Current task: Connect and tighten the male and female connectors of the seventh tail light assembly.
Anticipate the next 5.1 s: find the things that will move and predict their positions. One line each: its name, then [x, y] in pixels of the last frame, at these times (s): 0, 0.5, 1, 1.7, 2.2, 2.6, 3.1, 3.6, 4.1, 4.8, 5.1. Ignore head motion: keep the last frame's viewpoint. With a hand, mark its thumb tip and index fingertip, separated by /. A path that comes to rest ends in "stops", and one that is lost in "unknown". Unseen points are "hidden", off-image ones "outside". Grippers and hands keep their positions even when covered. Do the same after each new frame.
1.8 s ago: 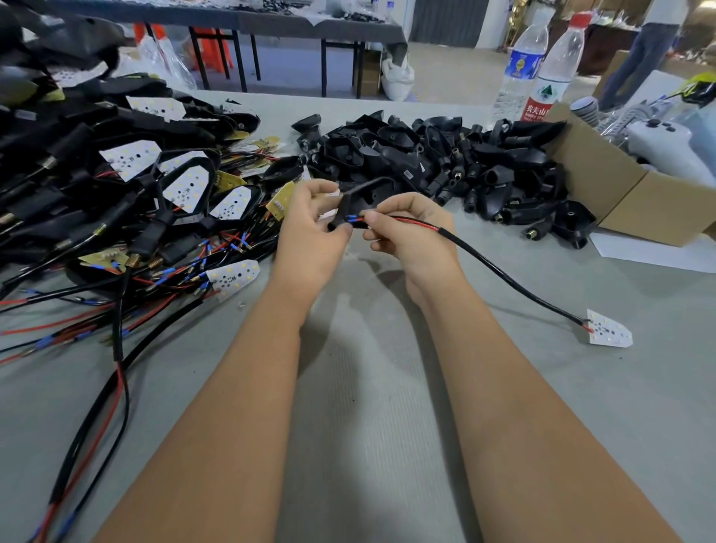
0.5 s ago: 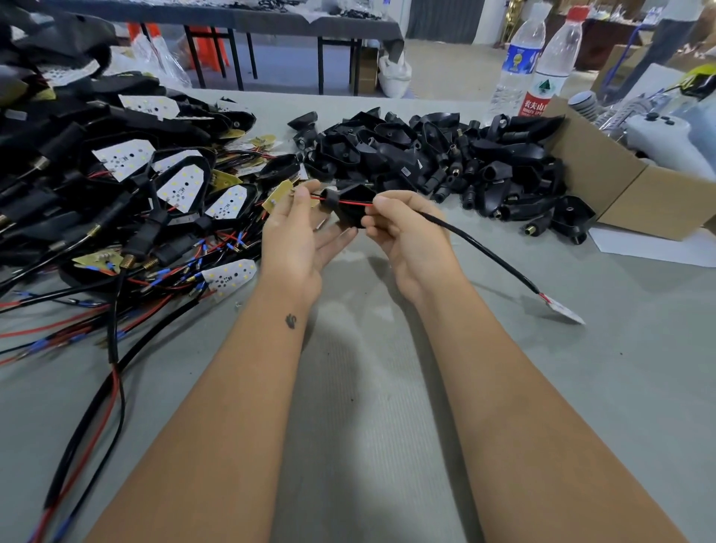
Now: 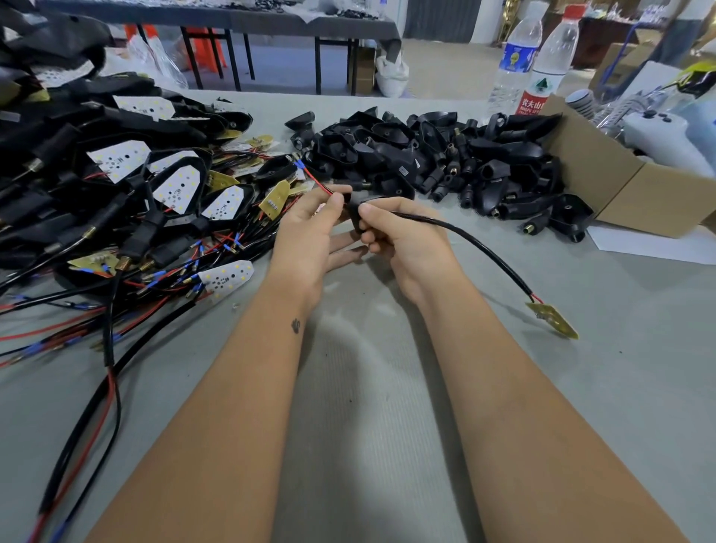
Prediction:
LED board with black cable: [553, 319] [513, 259] [456, 221] [396, 194] [378, 211] [366, 230] [365, 310] [410, 334] [420, 337] [391, 359] [388, 371]
black tail light housing: [361, 207] [360, 202] [363, 199] [334, 190] [362, 211] [360, 231] [364, 307] [398, 327] [409, 335] [388, 362] [386, 366]
left hand: [339, 195]/[352, 191] [331, 191]/[350, 186] [325, 190]/[347, 191] [285, 190]/[298, 188] [330, 189]/[348, 191] [322, 192]/[340, 207] [380, 240]/[388, 263] [281, 184]/[312, 186] [286, 191]/[309, 195] [297, 205]/[317, 198] [310, 190]/[320, 188]
right hand: [360, 212]/[360, 211] [363, 201]/[367, 210] [354, 209]/[360, 206] [394, 199]/[390, 189] [369, 205]/[370, 208] [364, 205]/[385, 211] [357, 205]/[343, 217] [335, 256]/[335, 272] [323, 263]/[332, 288] [345, 205]/[349, 172] [348, 195]/[353, 180]

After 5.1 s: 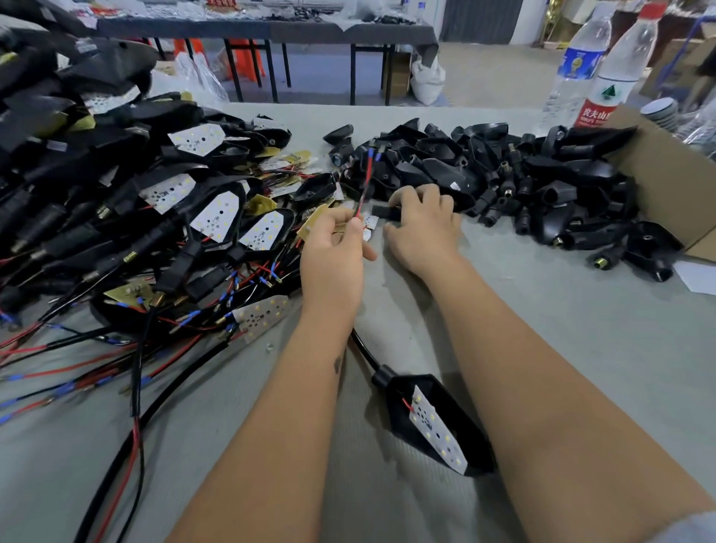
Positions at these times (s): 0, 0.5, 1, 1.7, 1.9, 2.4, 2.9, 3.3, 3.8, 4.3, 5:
LED board with black cable: [436, 430] [431, 426] [437, 431] [435, 436] [433, 434] [428, 443] [428, 447] [425, 446] [430, 453] [426, 449] [432, 456]
black tail light housing: [434, 423] [427, 416] [431, 420] [429, 424] [427, 422] [431, 431] [431, 435] [431, 433] [432, 439] [431, 437] [433, 443]
black stem connector with brass thread: [387, 212] [414, 222] [421, 242] [412, 254] [412, 258] [455, 235] [478, 225] [423, 241] [481, 229] [438, 238] [416, 236]
left hand: [353, 219]/[365, 218] [369, 223]/[378, 230] [387, 232]/[401, 243] [391, 238]/[401, 253] [372, 230]/[381, 237] [387, 223]/[393, 241] [406, 233]/[404, 245] [397, 228]/[396, 242] [402, 237]/[403, 248] [384, 225]/[392, 248] [389, 225]/[403, 240]
right hand: [391, 219]/[395, 202] [411, 226]/[413, 217] [434, 213]/[412, 229] [418, 225]/[402, 241] [416, 228]/[401, 245] [470, 212]/[453, 221] [492, 215]/[456, 213] [438, 219]/[427, 226] [501, 215]/[476, 218] [447, 215]/[442, 217] [442, 221]/[437, 215]

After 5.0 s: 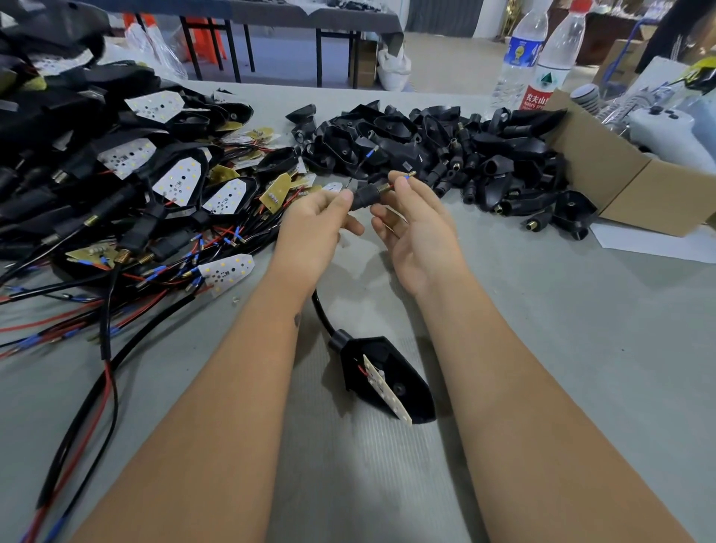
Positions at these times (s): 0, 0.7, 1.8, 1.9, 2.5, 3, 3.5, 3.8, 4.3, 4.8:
LED board with black cable: [386, 390] [372, 394] [357, 397] [358, 400] [358, 413] [361, 418] [365, 422] [365, 434] stops
black tail light housing: [387, 380] [390, 384] [387, 389] [389, 390] [389, 407] [392, 412] [393, 419] [392, 423] stops
black stem connector with brass thread: [368, 196] [369, 198] [388, 192] [385, 194] [393, 196] [382, 198] [372, 196] [377, 198] [374, 201] [366, 201]
left hand: [345, 188]/[358, 202] [303, 177]/[312, 158] [319, 198]/[333, 185] [314, 197]/[330, 187] [344, 204]/[358, 200] [341, 204]/[354, 199] [334, 198]/[341, 191] [346, 202]/[355, 198] [351, 206]/[358, 206] [344, 210]/[351, 218]
right hand: [392, 183]/[387, 177] [391, 197]/[402, 194] [406, 196]/[418, 194] [403, 195]/[415, 192] [413, 193]/[424, 189] [403, 194]/[411, 188] [389, 194]/[406, 190] [392, 191]/[412, 197] [389, 197]/[406, 192] [380, 202]/[399, 193]

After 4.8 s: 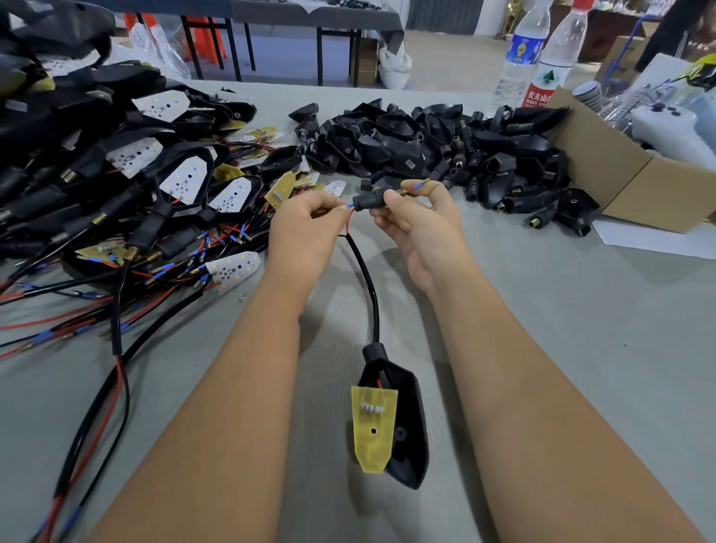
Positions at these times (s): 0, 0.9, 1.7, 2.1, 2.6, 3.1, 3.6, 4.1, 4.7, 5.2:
LED board with black cable: [374, 428] [378, 418] [377, 408] [367, 397] [313, 367] [312, 367] [312, 370] [316, 373] [317, 374] [334, 364]
black tail light housing: [401, 421] [401, 426] [399, 418] [387, 409] [331, 376] [331, 375] [332, 379] [335, 383] [335, 384] [336, 376]
black stem connector with brass thread: [370, 199] [372, 197] [387, 196] [411, 187] [393, 202] [389, 202] [382, 201] [388, 193] [374, 199] [379, 226]
left hand: [348, 208]/[355, 216] [342, 199]/[350, 197] [364, 214]/[370, 207] [362, 212]/[372, 214] [359, 213]/[370, 214] [348, 220]/[354, 199] [338, 215]/[351, 192] [349, 213]/[360, 186] [355, 214]/[364, 181] [382, 216]/[393, 233]
right hand: [384, 200]/[403, 191] [384, 196]/[392, 191] [395, 187]/[404, 189] [440, 178]/[424, 177] [449, 182]/[430, 185] [409, 188]/[399, 193] [402, 184]/[392, 189] [380, 192]/[385, 179] [384, 192]/[367, 185] [428, 181]/[409, 190]

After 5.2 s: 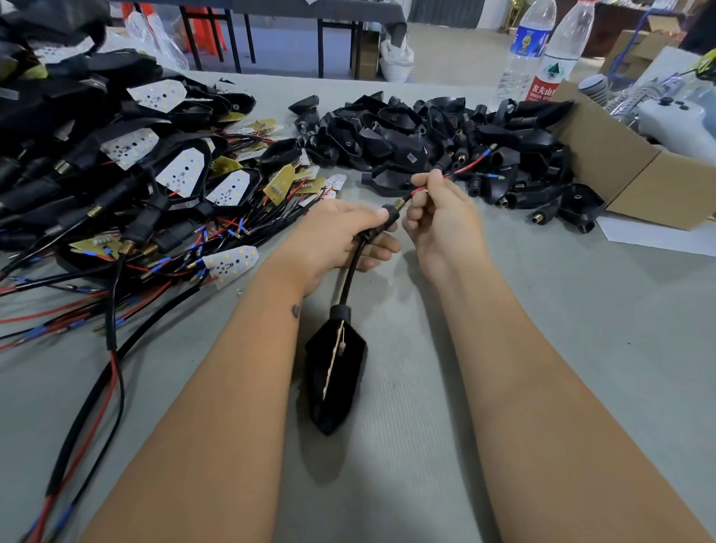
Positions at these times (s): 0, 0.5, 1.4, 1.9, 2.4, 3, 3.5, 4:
LED board with black cable: [333, 360] [323, 273] [342, 246] [359, 198] [365, 193] [358, 203] [356, 203] [326, 190]
black tail light housing: [336, 373] [327, 286] [338, 253] [366, 200] [360, 195] [359, 205] [356, 205] [330, 191]
black stem connector with brass thread: [380, 221] [361, 223] [365, 188] [423, 154] [424, 176] [421, 189] [413, 185] [399, 187]
left hand: [383, 211]/[395, 228] [362, 208]/[377, 230] [314, 178]/[327, 182] [359, 176]/[347, 223] [346, 185]/[352, 195] [361, 196]/[351, 195] [345, 196]/[343, 202] [322, 182]/[299, 164]
right hand: [430, 175]/[411, 183] [468, 176]/[454, 166] [347, 213]/[349, 177] [390, 173]/[431, 136] [387, 183]/[412, 167] [385, 194]/[404, 178] [403, 171]/[398, 178] [445, 174]/[429, 183]

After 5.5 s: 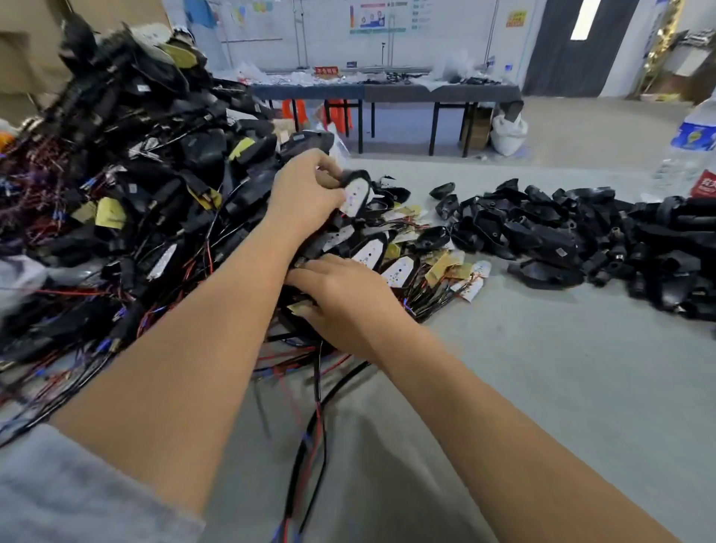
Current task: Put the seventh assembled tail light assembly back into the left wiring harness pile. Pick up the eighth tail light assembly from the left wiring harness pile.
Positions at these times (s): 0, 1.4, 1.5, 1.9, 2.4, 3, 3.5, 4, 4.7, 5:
LED board with black cable: [354, 197] [370, 226] stops
black tail light housing: [352, 197] [370, 227] stops
LED board with black cable: [477, 279] [510, 282] [528, 258] [652, 278] outside outside outside outside outside outside
black tail light housing: hidden hidden hidden hidden hidden hidden [559, 308] [559, 308] [537, 322] [531, 316]
left hand: [343, 194]/[339, 177] [458, 294]/[464, 284] [466, 283]/[478, 264] [518, 297]/[519, 288] [546, 297]/[544, 295] [558, 309]/[555, 312] [512, 307]/[515, 307] [527, 304]/[531, 301] [527, 322]/[515, 304] [526, 316]/[508, 315]
right hand: [301, 303]/[280, 273] [500, 314]/[493, 321] [503, 304]/[499, 324] [577, 278]/[570, 279] [591, 271]/[575, 270] [661, 288]/[656, 298] [609, 282]/[587, 283] [562, 282]/[542, 294] [538, 302]/[532, 307] [556, 290]/[546, 292]

